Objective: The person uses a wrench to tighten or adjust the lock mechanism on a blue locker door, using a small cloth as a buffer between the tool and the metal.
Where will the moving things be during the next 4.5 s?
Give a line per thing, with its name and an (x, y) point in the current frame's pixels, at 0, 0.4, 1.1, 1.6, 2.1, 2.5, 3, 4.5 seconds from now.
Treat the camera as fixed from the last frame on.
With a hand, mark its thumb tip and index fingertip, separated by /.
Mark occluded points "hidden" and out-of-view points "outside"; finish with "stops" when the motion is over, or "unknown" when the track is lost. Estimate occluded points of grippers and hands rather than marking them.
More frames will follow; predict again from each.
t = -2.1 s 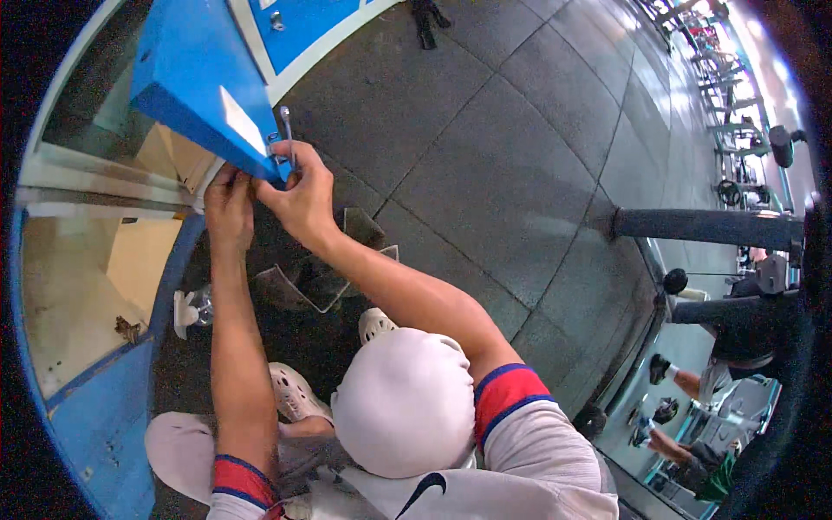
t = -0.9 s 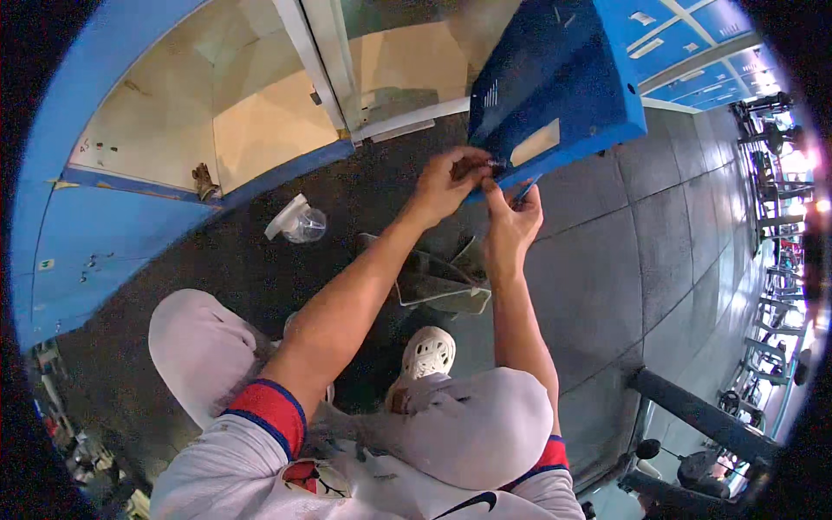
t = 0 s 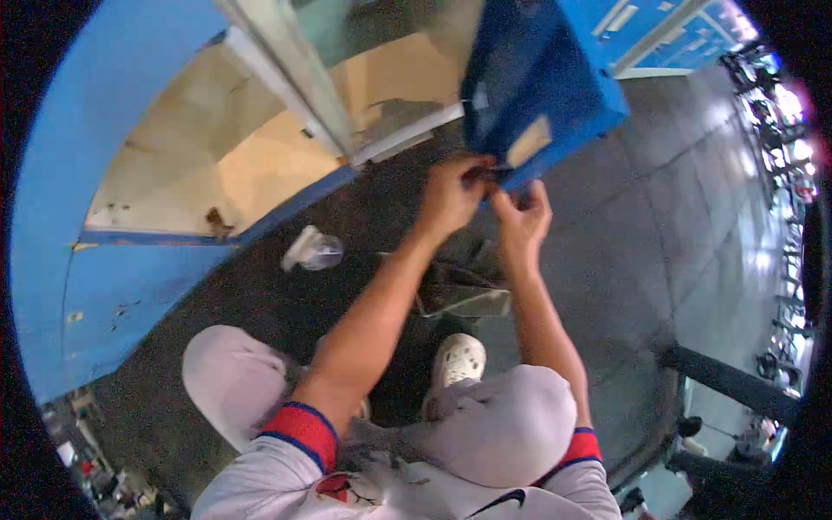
silver wrench: (524, 199) (519, 196) (516, 190) (523, 189) (522, 190) (527, 187) (525, 189) (565, 236)
left hand: (487, 172)/(492, 155) (474, 166)/(483, 148) (478, 164)/(477, 154) (480, 160)/(480, 151) (485, 166)/(480, 153) (482, 169)/(484, 152) (483, 163)/(481, 154) (466, 269)/(461, 263)
right hand: (499, 185)/(513, 175) (490, 186)/(505, 173) (486, 182)/(502, 173) (494, 177)/(507, 171) (491, 179)/(504, 173) (492, 179)/(507, 170) (493, 181)/(507, 178) (538, 225)/(539, 228)

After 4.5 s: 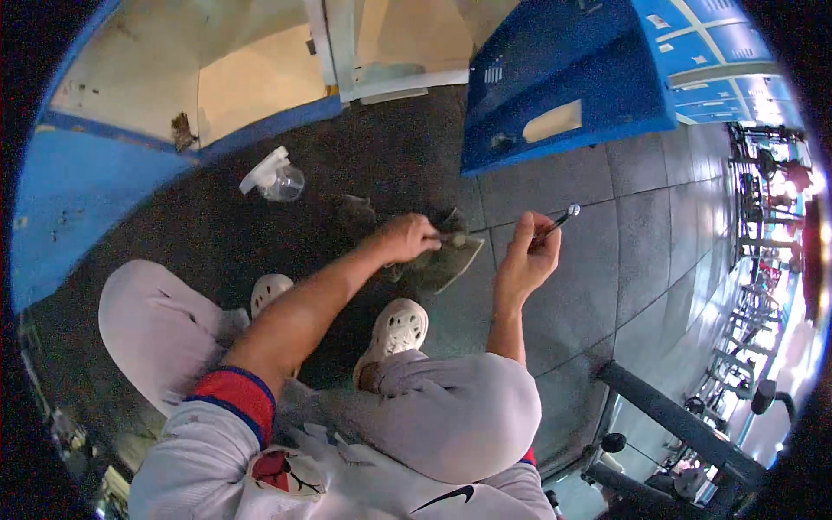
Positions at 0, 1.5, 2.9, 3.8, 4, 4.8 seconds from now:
silver wrench: (551, 229) (476, 208) (497, 181) (497, 195) (486, 200) (512, 187)
small dark cloth: (429, 257) (423, 190) (400, 188) (424, 211) (421, 175) (422, 186)
left hand: (438, 240)/(434, 234) (438, 175)/(456, 150) (354, 136)/(384, 105) (438, 165)/(455, 155) (440, 133)/(461, 124) (417, 151)/(414, 132)
right hand: (529, 211)/(528, 215) (474, 227)/(480, 218) (452, 196)/(472, 199) (459, 211)/(468, 204) (445, 224)/(461, 216) (493, 182)/(506, 182)

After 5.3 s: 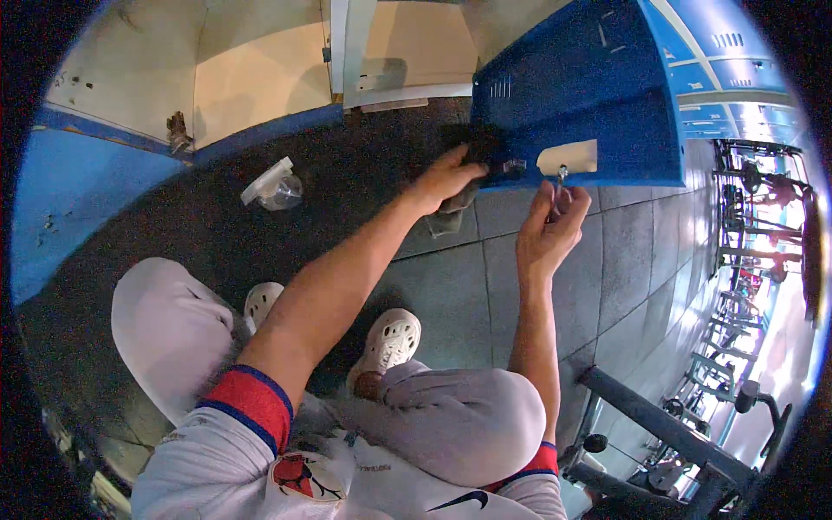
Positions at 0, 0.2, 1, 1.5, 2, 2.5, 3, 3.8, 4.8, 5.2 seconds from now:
blue locker door: (580, 101) (582, 103) (583, 104) (584, 103) (591, 106) (591, 110) (592, 112) (593, 112) (586, 106) (585, 110)
silver wrench: (560, 195) (573, 198) (574, 197) (581, 196) (580, 208) (537, 204) (540, 199) (526, 194) (541, 181) (537, 181)
small dark cloth: (460, 175) (475, 156) (468, 156) (467, 198) (479, 182) (482, 185) (489, 184) (483, 173) stops
left hand: (483, 158)/(486, 157) (513, 186)/(499, 161) (509, 162)/(509, 140) (506, 166)/(514, 158) (516, 174)/(518, 163) (517, 173)/(519, 167) (523, 175)/(522, 166) (518, 176)/(518, 172) (517, 172)/(520, 163) (521, 176)/(522, 171)
right hand: (547, 180)/(564, 181) (558, 183)/(573, 185) (559, 187)/(575, 187) (567, 187)/(578, 189) (569, 201)/(581, 198) (541, 211)/(541, 212) (541, 208)/(544, 218) (519, 199)/(515, 206) (555, 190)/(545, 180) (553, 203)/(546, 181)

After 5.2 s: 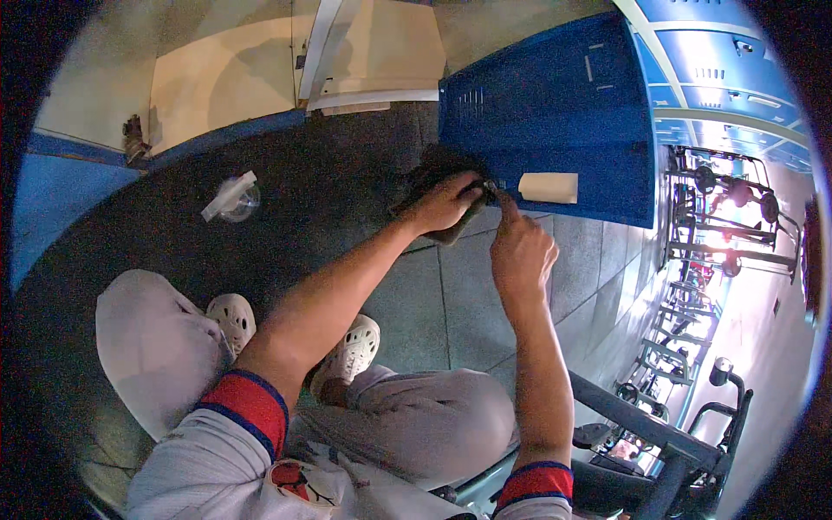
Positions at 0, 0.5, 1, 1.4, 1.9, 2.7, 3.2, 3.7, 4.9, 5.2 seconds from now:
blue locker door: (551, 127) (552, 123) (550, 122) (554, 125) (553, 121) (555, 122) (550, 122) (554, 124) (506, 91) (504, 92)
silver wrench: (498, 195) (499, 205) (490, 202) (493, 227) (496, 208) (501, 203) (490, 202) (484, 205) (472, 176) (470, 173)
small dark cloth: (439, 182) (436, 182) (434, 183) (437, 183) (448, 189) (446, 184) (443, 184) (444, 182) (323, 253) (323, 253)
left hand: (481, 188)/(482, 181) (477, 185)/(475, 183) (472, 185)/(471, 180) (473, 185)/(474, 179) (479, 182)/(482, 175) (481, 184)/(483, 178) (476, 184)/(477, 177) (473, 185)/(476, 175) (436, 152)/(436, 150) (437, 155)/(436, 152)
right hand: (513, 217)/(507, 195) (505, 211)/(531, 209) (493, 205)/(491, 227) (498, 230)/(484, 249) (507, 217)/(507, 229) (507, 212)/(508, 230) (495, 207)/(488, 227) (487, 210)/(480, 224) (462, 159)/(456, 159) (457, 159)/(451, 160)

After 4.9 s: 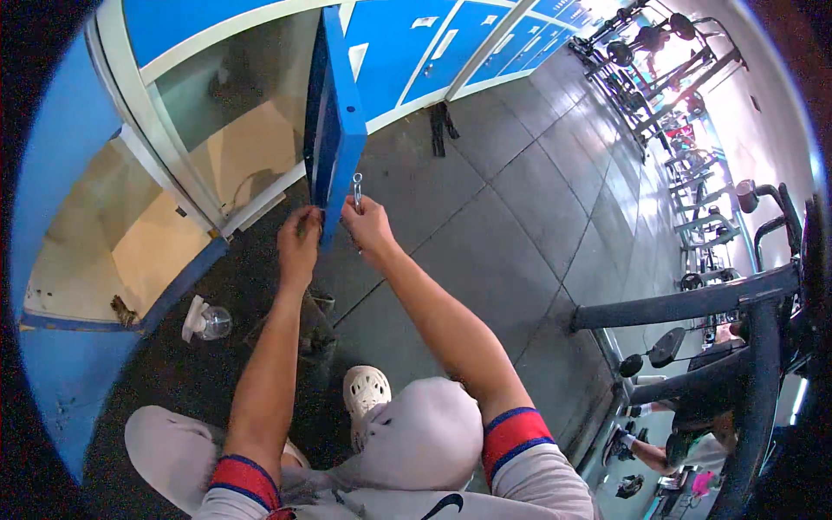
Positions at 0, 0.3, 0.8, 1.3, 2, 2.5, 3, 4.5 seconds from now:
blue locker door: (333, 127) (332, 129) (270, 110) (270, 95) (268, 97) (267, 95) (272, 91) (359, 115)
silver wrench: (358, 205) (355, 204) (276, 182) (243, 186) (236, 201) (243, 202) (236, 208) (348, 296)
left hand: (314, 208)/(317, 207) (315, 210)/(318, 208) (260, 252)/(266, 253) (277, 266)/(288, 269) (272, 256)/(280, 261) (245, 241)/(251, 242) (235, 240)/(242, 241) (329, 211)/(334, 204)
right hand: (339, 200)/(338, 202) (336, 202)/(335, 206) (266, 187)/(268, 190) (238, 165)/(234, 174) (235, 168)/(224, 189) (232, 174)/(220, 193) (239, 175)/(233, 188) (380, 248)/(385, 239)

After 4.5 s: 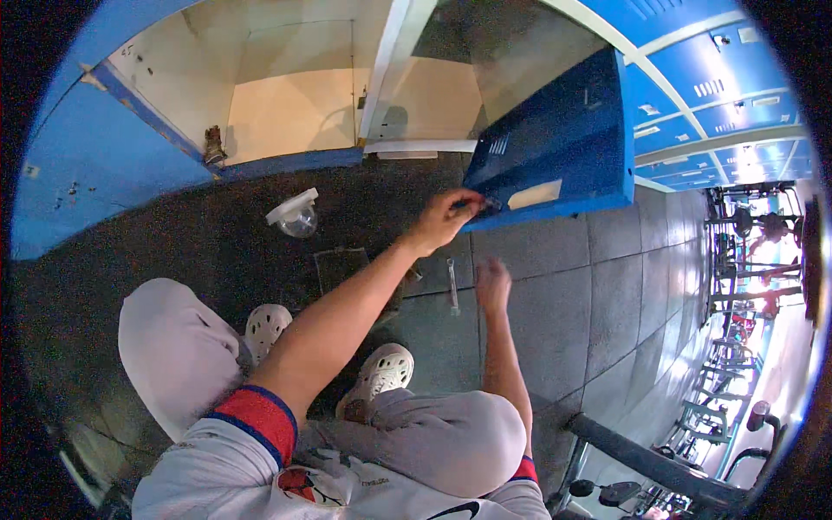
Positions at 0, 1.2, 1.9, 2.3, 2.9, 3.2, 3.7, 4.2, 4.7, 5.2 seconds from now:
blue locker door: (556, 146) (498, 103) (492, 68) (493, 67) (496, 62) (500, 63) (494, 65) (488, 71) stops
left hand: (478, 204)/(482, 199) (405, 178)/(400, 168) (395, 131)/(403, 121) (374, 127)/(390, 121) (378, 123)/(388, 123) (381, 126)/(390, 125) (384, 139)/(382, 125) (392, 131)/(396, 110) (416, 82)/(415, 64) (411, 182)/(420, 175)
right hand: (481, 258)/(488, 253) (456, 160)/(459, 162) (409, 110)/(392, 116) (409, 107)/(401, 109) (410, 108)/(403, 113) (415, 109)/(407, 113) (394, 110)/(412, 117) (397, 107)/(409, 111) (473, 260)/(477, 259) (440, 260)/(446, 260)

